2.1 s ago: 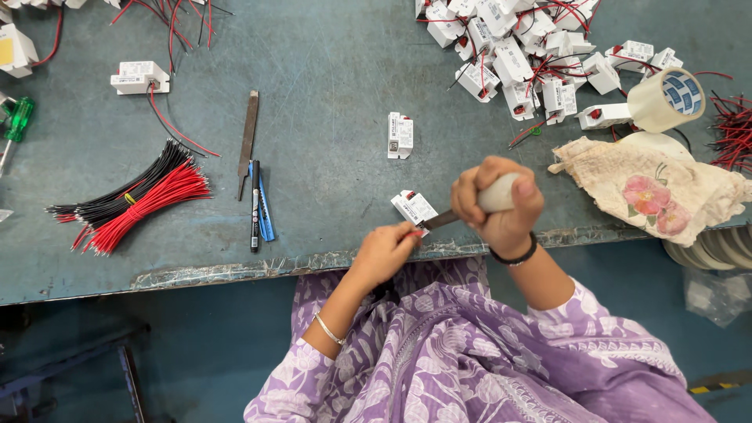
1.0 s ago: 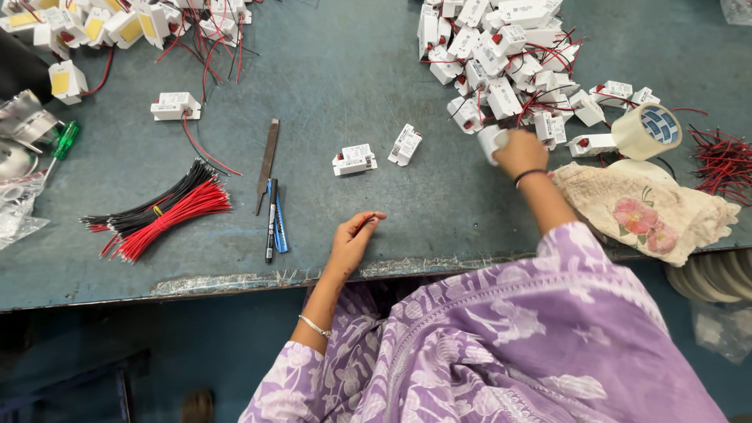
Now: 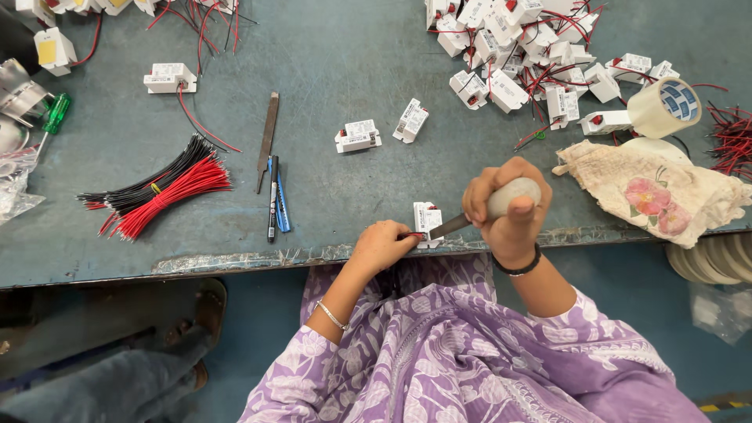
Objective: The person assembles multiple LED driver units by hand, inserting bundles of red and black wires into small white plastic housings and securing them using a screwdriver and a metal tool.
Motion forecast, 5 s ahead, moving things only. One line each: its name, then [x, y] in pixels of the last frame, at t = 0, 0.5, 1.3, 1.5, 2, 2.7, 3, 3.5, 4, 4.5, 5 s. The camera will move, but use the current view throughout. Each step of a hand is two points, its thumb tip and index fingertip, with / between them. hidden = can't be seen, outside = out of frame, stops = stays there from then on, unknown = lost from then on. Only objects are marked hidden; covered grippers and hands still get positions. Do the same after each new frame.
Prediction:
metal file with pale handle: [484, 210] [482, 207] [470, 200] [553, 179] [576, 98] [466, 207] [491, 197] [484, 199] [477, 200] [474, 191] [490, 180]
handful of short red and black wires: [411, 236] [411, 235] [400, 224] [443, 245] [384, 139] [383, 169] [391, 206] [401, 218] [401, 216] [414, 209] [406, 212]
white LED driver: [428, 222] [427, 220] [425, 216] [425, 216] [374, 113] [375, 122] stops
white LED driver: [562, 106] [562, 106] [562, 106] [562, 106] [564, 94] [433, 198] [423, 204] [426, 204] [427, 201] [428, 198] [420, 100]
left hand: [418, 238]/[412, 239] [415, 237]/[413, 239] [405, 232]/[404, 228] [444, 251]/[446, 241] [381, 145]/[383, 128] [383, 172]/[389, 168] [396, 211]/[399, 204] [404, 224]/[408, 217] [407, 220]/[409, 213] [418, 217]/[416, 210] [417, 219]/[419, 213]
right hand: [531, 206]/[504, 191] [526, 205]/[503, 190] [505, 187]/[484, 182] [567, 142]/[580, 157] [552, 102]/[573, 95] [425, 194]/[447, 194] [467, 168]/[476, 181] [555, 179]/[515, 168] [535, 174]/[505, 169] [517, 147]/[501, 160] [545, 130]/[520, 144]

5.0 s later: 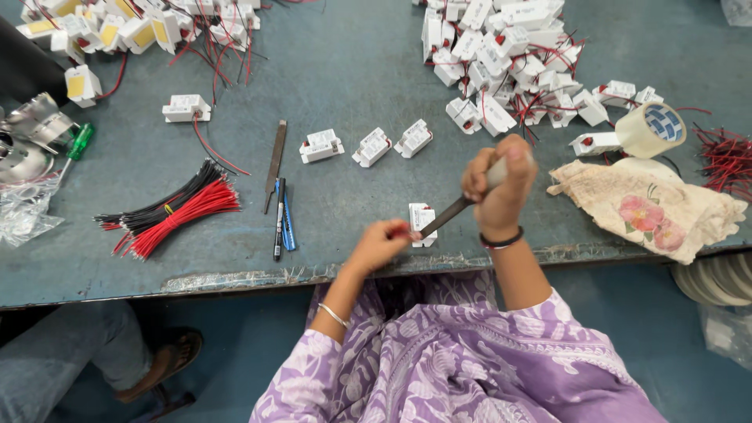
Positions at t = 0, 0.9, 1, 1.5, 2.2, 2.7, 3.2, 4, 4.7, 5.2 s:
metal file with pale handle: [472, 195] [498, 139] [497, 140] [473, 228] [495, 257] [468, 228] [439, 214] [447, 210] [578, 186] [510, 133]
handful of short red and black wires: [402, 233] [383, 170] [380, 168] [374, 215] [400, 239] [398, 242] [402, 246] [397, 242] [412, 209] [386, 178]
white LED driver: [463, 115] [461, 106] [459, 109] [418, 234] [425, 239] [425, 235] [422, 234] [423, 237] [392, 165] [374, 141]
left hand: [413, 239]/[414, 234] [384, 171]/[385, 160] [381, 168]/[384, 159] [381, 209]/[388, 202] [412, 249]/[408, 242] [407, 251]/[405, 246] [404, 251]/[400, 247] [395, 244]/[394, 236] [400, 209]/[400, 181] [384, 183]/[389, 167]
right hand: [518, 147]/[498, 160] [458, 122]/[467, 106] [457, 124]/[466, 111] [438, 237]/[427, 233] [511, 219]/[527, 229] [471, 190]/[487, 200] [420, 185]/[444, 200] [433, 168]/[455, 178] [551, 151]/[573, 161] [497, 131]/[503, 117]

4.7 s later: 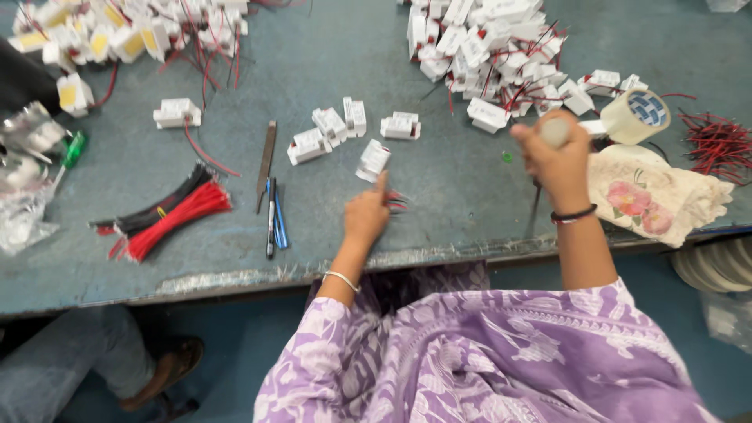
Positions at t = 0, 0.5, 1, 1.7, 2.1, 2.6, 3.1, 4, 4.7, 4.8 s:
metal file with pale handle: [545, 162] [487, 122] [457, 157] [488, 202] [456, 204] [423, 216] [395, 220] [498, 171] [507, 120] [488, 113]
handful of short red and black wires: [395, 201] [367, 171] [365, 181] [393, 233] [391, 239] [390, 241] [397, 241] [437, 236] [377, 161] [377, 159]
white LED driver: [374, 160] [352, 132] stops
white LED driver: [488, 115] [476, 106] [422, 156] [409, 218] [410, 223] [408, 222] [408, 221] [408, 212] [354, 141] [354, 139]
left hand: [382, 201]/[382, 174] [365, 177]/[369, 161] [369, 171]/[373, 168] [395, 237]/[398, 230] [393, 243]/[400, 233] [395, 247]/[398, 238] [398, 250]/[395, 241] [431, 249]/[435, 230] [373, 161]/[376, 149] [373, 159]/[375, 148]
right hand: [516, 130]/[538, 139] [474, 122]/[480, 108] [420, 160]/[431, 158] [477, 166]/[487, 155] [522, 173]/[480, 179] [470, 203]/[445, 207] [422, 195]/[408, 201] [551, 129]/[534, 157] [484, 121]/[497, 88] [471, 117]/[482, 83]

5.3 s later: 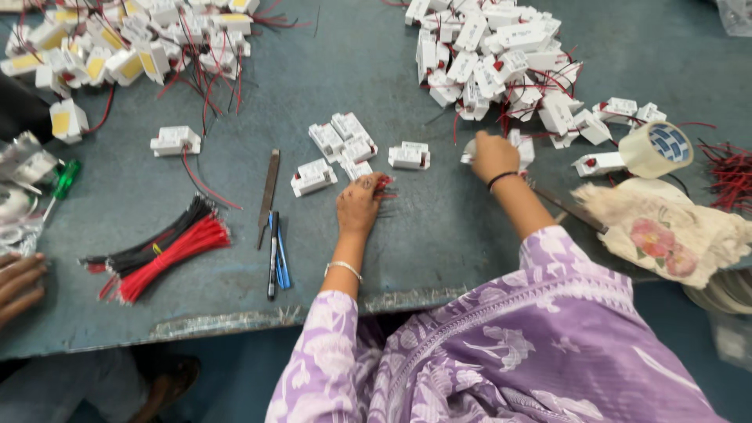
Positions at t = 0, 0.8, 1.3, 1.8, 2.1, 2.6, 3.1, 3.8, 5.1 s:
metal file with pale handle: [515, 177] [531, 272] [499, 283] [450, 275] [439, 272] [593, 327] [581, 295] [524, 265] [473, 278]
handful of short red and black wires: [383, 187] [421, 259] [385, 290] [396, 283] [387, 285] [439, 268] [465, 281] [440, 281] [421, 287]
white LED driver: [475, 150] [426, 244] [418, 278] [414, 274] [417, 271] [417, 271] [417, 271] [417, 271] [416, 255]
white LED driver: [521, 149] [469, 274] [469, 274] [469, 274] [469, 274] [469, 274] [470, 269] [457, 270] [445, 259]
left hand: [382, 189]/[382, 178] [429, 262]/[417, 254] [391, 300]/[385, 288] [398, 291]/[394, 285] [385, 290]/[395, 281] [439, 278]/[443, 261] [448, 279]/[451, 277] [435, 286]/[434, 278] [419, 291]/[418, 278]
right hand: [472, 155]/[481, 142] [531, 228]/[530, 214] [528, 244]/[527, 244] [452, 247]/[466, 248] [425, 246]/[449, 242] outside/[698, 306] [727, 300]/[645, 275] [606, 246]/[566, 244] [440, 278]/[445, 256]

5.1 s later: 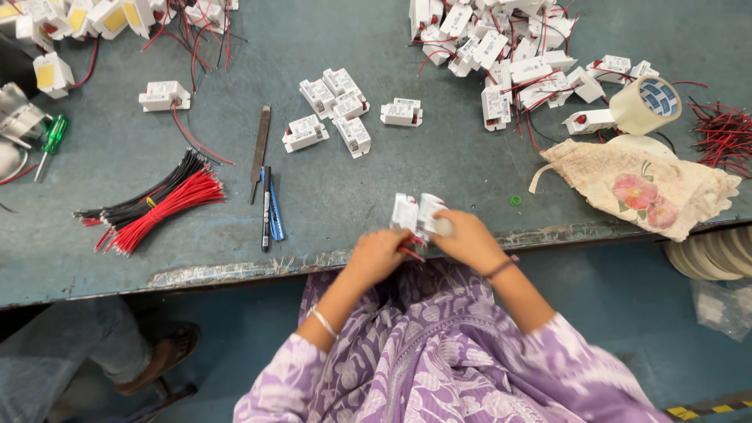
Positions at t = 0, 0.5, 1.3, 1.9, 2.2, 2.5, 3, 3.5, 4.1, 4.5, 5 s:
metal file with pale handle: [461, 236] [516, 118] [491, 215] [447, 225] [437, 222] [435, 219] [438, 197] [472, 195] [508, 212] [589, 154] [534, 78]
handful of short red and black wires: [410, 246] [375, 146] [398, 242] [396, 231] [390, 231] [395, 230] [338, 334] [381, 289] [414, 255] [430, 238] [382, 165]
white LED driver: [405, 213] [361, 119] [354, 133] stops
white LED driver: [432, 213] [388, 117] [382, 122] stops
white LED driver: [495, 107] [500, 79] [412, 228] [414, 230] [414, 229] [422, 234] [392, 258] [392, 258] [392, 258] [418, 218] [373, 134]
left hand: [408, 249]/[407, 237] [376, 150]/[375, 134] [395, 247]/[399, 236] [401, 242]/[391, 232] [401, 244]/[396, 236] [404, 242]/[399, 236] [344, 315]/[346, 313] [340, 246]/[333, 237] [392, 244]/[385, 215] [433, 245]/[436, 217] [377, 166]/[383, 139]
right hand: [429, 236]/[434, 215] [481, 108]/[500, 86] [446, 223]/[462, 206] [500, 202]/[474, 194] [487, 202]/[465, 193] [480, 181]/[459, 181] [474, 151]/[460, 155] [538, 161]/[510, 155] [584, 192]/[547, 189] [568, 114]/[592, 111] [494, 82]/[542, 50]

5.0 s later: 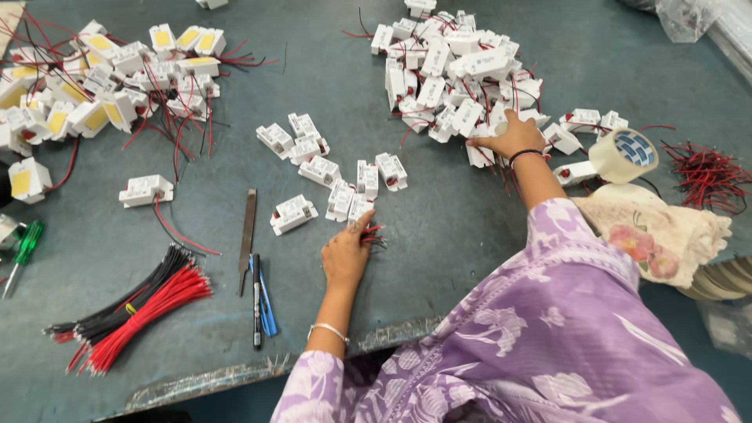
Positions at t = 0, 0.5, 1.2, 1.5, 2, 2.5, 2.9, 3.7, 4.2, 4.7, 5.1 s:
metal file with pale handle: [508, 139] [474, 207] [463, 247] [456, 262] [480, 264] [520, 286] [517, 278] [528, 281] [537, 277] [513, 275] [546, 258]
handful of short red and black wires: [371, 236] [370, 224] [358, 216] [368, 253] [420, 321] [434, 334] [439, 340] [425, 273] [379, 266] [402, 276] [453, 333]
white LED driver: [360, 211] [357, 209] [367, 231] stops
white LED driver: [479, 150] [427, 202] [411, 230] [419, 264] [432, 299] [452, 303] stops
white LED driver: hidden hidden [450, 251] [450, 251] [450, 251] [450, 251] [450, 251] [450, 251] [412, 262] [414, 314] [429, 307]
left hand: [367, 238]/[370, 211] [371, 227]/[369, 204] [360, 217]/[353, 204] [375, 247]/[376, 241] [418, 329]/[419, 312] [428, 341]/[438, 320] [431, 345]/[440, 322] [424, 278]/[415, 264] [405, 276]/[376, 270] [420, 291]/[377, 291] [440, 328]/[443, 303]
right hand: [471, 146]/[510, 113] [426, 216]/[440, 189] [405, 250]/[407, 228] [414, 260]/[408, 240] [442, 242]/[444, 235] [588, 230]/[537, 244] [595, 243]/[544, 252] [612, 278]/[570, 256] [624, 251]/[571, 244] [558, 236]/[534, 258] [625, 221]/[586, 235]

